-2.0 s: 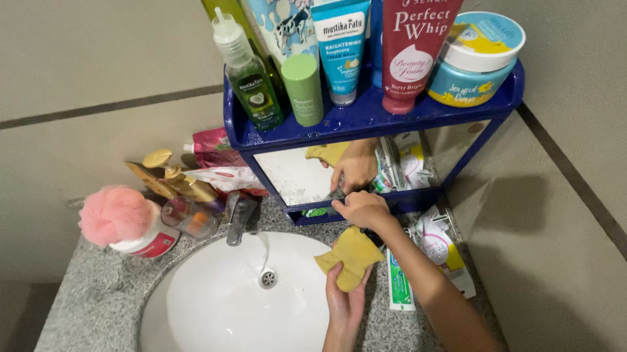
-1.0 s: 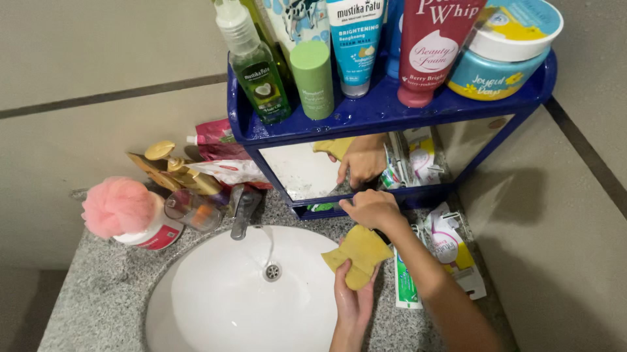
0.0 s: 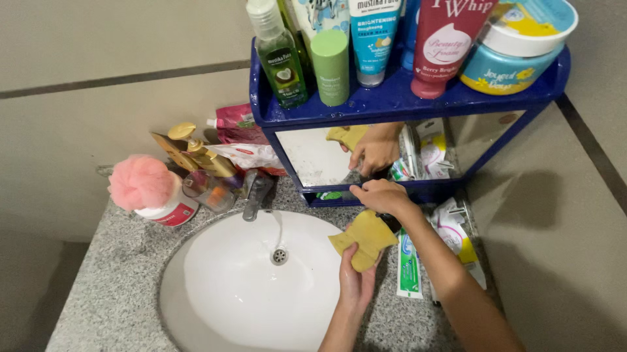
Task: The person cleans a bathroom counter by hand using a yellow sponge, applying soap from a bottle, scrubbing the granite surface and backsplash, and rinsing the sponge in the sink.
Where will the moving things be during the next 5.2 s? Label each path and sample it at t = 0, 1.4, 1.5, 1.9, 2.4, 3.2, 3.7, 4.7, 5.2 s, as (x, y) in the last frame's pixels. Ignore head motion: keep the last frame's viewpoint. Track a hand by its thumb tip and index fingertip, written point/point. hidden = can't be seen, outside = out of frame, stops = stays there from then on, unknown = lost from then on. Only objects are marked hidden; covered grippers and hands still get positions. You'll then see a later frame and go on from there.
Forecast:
yellow sponge: (364, 240) (362, 239) (361, 238) (359, 238) (356, 236) (353, 234) (353, 235) (359, 237) (358, 233)
right hand: (351, 188)/(365, 200) (353, 191)/(361, 204) (355, 191)/(364, 201) (354, 188)/(365, 202) (355, 188)/(368, 203) (354, 189)/(370, 203) (364, 192)/(370, 201) (369, 190)/(378, 200) (377, 182)/(392, 192)

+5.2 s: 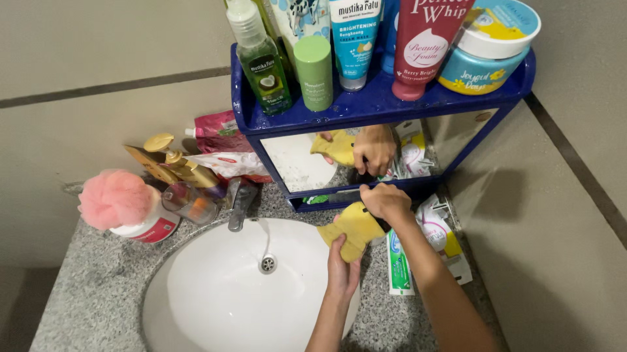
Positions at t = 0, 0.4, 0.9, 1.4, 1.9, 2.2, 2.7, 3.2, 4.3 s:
yellow sponge: (352, 230) (351, 228) (352, 227) (354, 230) (371, 299) (366, 315) (363, 342) stops
dark brown soap bottle with white label: (383, 222) (382, 217) (383, 218) (386, 222) (372, 232) (373, 278) outside outside (319, 341)
black pump head with tube: hidden (371, 207) (372, 207) (377, 213) (381, 214) (382, 257) (369, 323) (356, 325) (344, 338)
left hand: (343, 235)/(339, 215) (342, 234)/(340, 215) (343, 233)/(340, 214) (343, 236)/(343, 216) (360, 300)/(359, 287) (363, 317)/(327, 285) outside/(363, 323) outside/(337, 328) outside/(314, 314)
right hand: (364, 183)/(378, 192) (366, 184)/(380, 201) (365, 187)/(380, 207) (368, 183)/(377, 207) (367, 218)/(383, 213) (367, 260)/(383, 255) (357, 350)/(355, 320) (339, 351)/(343, 326) (334, 351)/(335, 333)

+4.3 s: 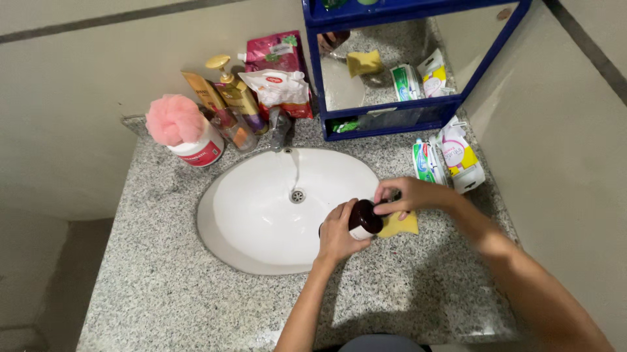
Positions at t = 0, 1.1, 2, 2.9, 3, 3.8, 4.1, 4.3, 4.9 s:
dark brown soap bottle with white label: (360, 221) (355, 225) (363, 224) (367, 221) (369, 220) (369, 208) (376, 205) (377, 202) (372, 201)
black pump head with tube: (386, 204) (467, 211) (483, 215) (463, 188) (446, 189) (385, 194) (388, 196) (389, 189) (385, 176)
left hand: (367, 239)/(354, 199) (360, 242)/(352, 205) (366, 245)/(361, 206) (368, 240)/(365, 201) (369, 240)/(367, 201) (378, 229)/(372, 186) (382, 225)/(378, 183) (386, 223)/(380, 179) (381, 220)/(376, 176)
right hand: (378, 213)/(376, 205) (456, 219)/(452, 206) (471, 221)/(467, 207) (449, 202)/(439, 186) (434, 202)/(426, 188) (390, 211)/(380, 189) (378, 196)/(400, 186) (387, 210)/(383, 180) (417, 147)/(405, 136)

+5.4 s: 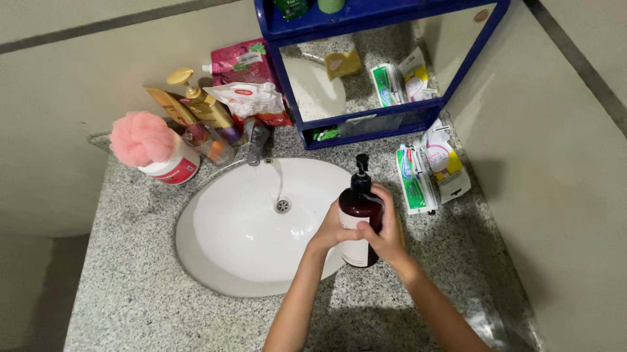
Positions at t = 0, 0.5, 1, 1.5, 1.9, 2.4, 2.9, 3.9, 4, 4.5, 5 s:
yellow sponge: (383, 231) (383, 231) (383, 231) (373, 224) (381, 230) (373, 192) (385, 205) (416, 214) (415, 208) (381, 195) (286, 199)
dark brown soap bottle with white label: (360, 226) (355, 206) (367, 180) (343, 195) (333, 227) (338, 222) (341, 208) (370, 144) (379, 140) (384, 146) (384, 146)
black pump head with tube: (362, 173) (351, 158) (367, 138) (341, 154) (331, 188) (345, 186) (366, 189) (372, 122) (383, 120) stops
left hand: (363, 233)/(364, 196) (370, 210)/(352, 178) (381, 186)/(362, 152) (354, 207)/(343, 168) (342, 241)/(332, 197) (356, 235)/(334, 194) (360, 227)/(333, 187) (391, 153)/(359, 130) (395, 153)/(368, 125) (360, 185)/(344, 172) (267, 253)/(271, 249)
right hand: (358, 222)/(371, 188) (397, 210)/(384, 197) (420, 187)/(408, 173) (377, 237)/(372, 202) (384, 240)/(382, 225) (369, 200)/(371, 186) (380, 214)/(385, 200) (416, 221)/(406, 202) (415, 216)/(404, 199) (392, 204)/(375, 191) (317, 186)/(291, 188)

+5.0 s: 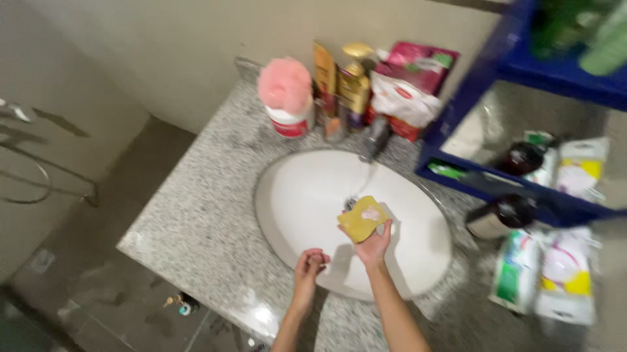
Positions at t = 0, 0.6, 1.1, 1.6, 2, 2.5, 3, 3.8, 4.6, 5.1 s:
yellow sponge: (362, 218) (369, 183) (311, 191) (220, 196) (221, 157) (191, 176) (160, 196) (153, 254) (127, 241) (151, 238)
left hand: (316, 256)/(321, 253) (295, 239)/(301, 238) (272, 233)/(277, 233) (208, 234)/(214, 232) (174, 229)/(179, 228) (150, 236)/(153, 233) (144, 252)/(147, 249) (131, 266)/(138, 262) (94, 272)/(100, 272) (107, 255)/(112, 255)
right hand: (394, 218)/(365, 205) (396, 189)/(379, 171) (332, 180)/(319, 174) (222, 209)/(221, 193) (216, 172)/(220, 159) (187, 190)/(185, 180) (170, 209)/(165, 203) (149, 261)/(147, 243) (131, 246)/(136, 239) (147, 240)/(164, 232)

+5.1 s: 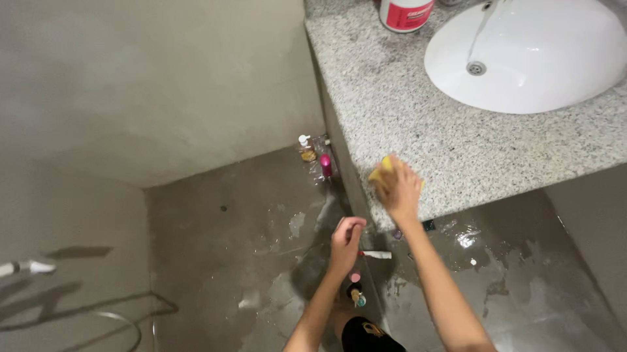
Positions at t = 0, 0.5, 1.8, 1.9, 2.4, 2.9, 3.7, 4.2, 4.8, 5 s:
yellow sponge: (386, 173) (442, 139) (386, 74) (413, 48) (406, 46) (375, 49) (378, 63) (378, 63) (383, 51) (373, 54)
white and red jar topped with pink bath pouf: (407, 14) (407, 14) (407, 14) (407, 14) (407, 14) (407, 14) (408, 4) (432, 41) (464, 112) (464, 112)
left hand: (359, 226)/(362, 223) (382, 186)/(385, 166) (347, 77)/(354, 61) (347, 70)/(351, 56) (349, 59)/(352, 40) (354, 39)/(358, 13) (382, 34)/outside (405, 60)/(429, 17) (395, 72)/(409, 64) (356, 32)/(364, 25)
right hand: (376, 184)/(390, 161) (422, 149)/(441, 137) (377, 80)/(392, 65) (396, 56)/(412, 42) (391, 48)/(404, 40) (362, 53)/(377, 40) (422, 23)/(431, 28) (439, 66)/(455, 74) (383, 95)/(401, 86) (364, 39)/(377, 29)

